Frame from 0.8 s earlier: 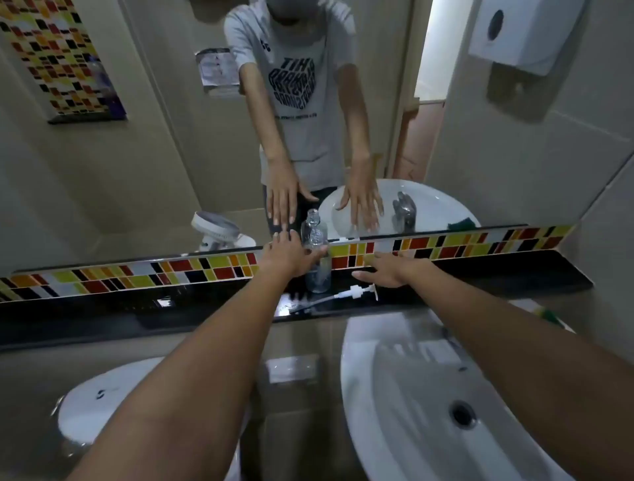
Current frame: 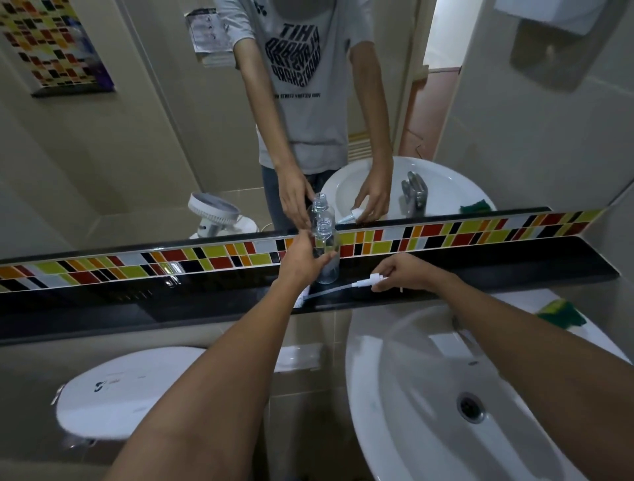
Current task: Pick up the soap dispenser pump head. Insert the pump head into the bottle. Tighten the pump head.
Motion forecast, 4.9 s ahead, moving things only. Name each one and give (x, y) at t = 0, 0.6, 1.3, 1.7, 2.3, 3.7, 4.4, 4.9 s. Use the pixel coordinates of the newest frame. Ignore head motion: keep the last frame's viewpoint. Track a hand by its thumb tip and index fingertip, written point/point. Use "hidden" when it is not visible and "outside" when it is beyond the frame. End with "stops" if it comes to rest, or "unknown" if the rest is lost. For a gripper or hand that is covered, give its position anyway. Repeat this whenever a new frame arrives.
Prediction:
white soap dispenser pump head: (375, 281) (385, 199) (342, 144) (326, 203) (323, 222) stops
right hand: (374, 290)/(373, 280) (385, 209)/(383, 199) (340, 160)/(343, 136) (327, 215)/(325, 199) (320, 237)/(328, 225) (327, 237)/(333, 215) (322, 239)/(324, 215) (323, 240)/(323, 216)

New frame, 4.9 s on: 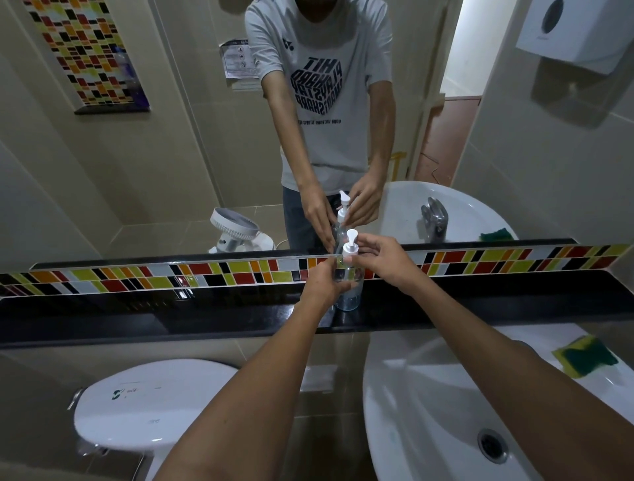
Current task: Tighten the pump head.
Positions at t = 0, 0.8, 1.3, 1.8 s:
right hand: (348, 262)/(348, 239) (347, 260)/(353, 239) (350, 233)/(350, 233) (352, 227)/(349, 233)

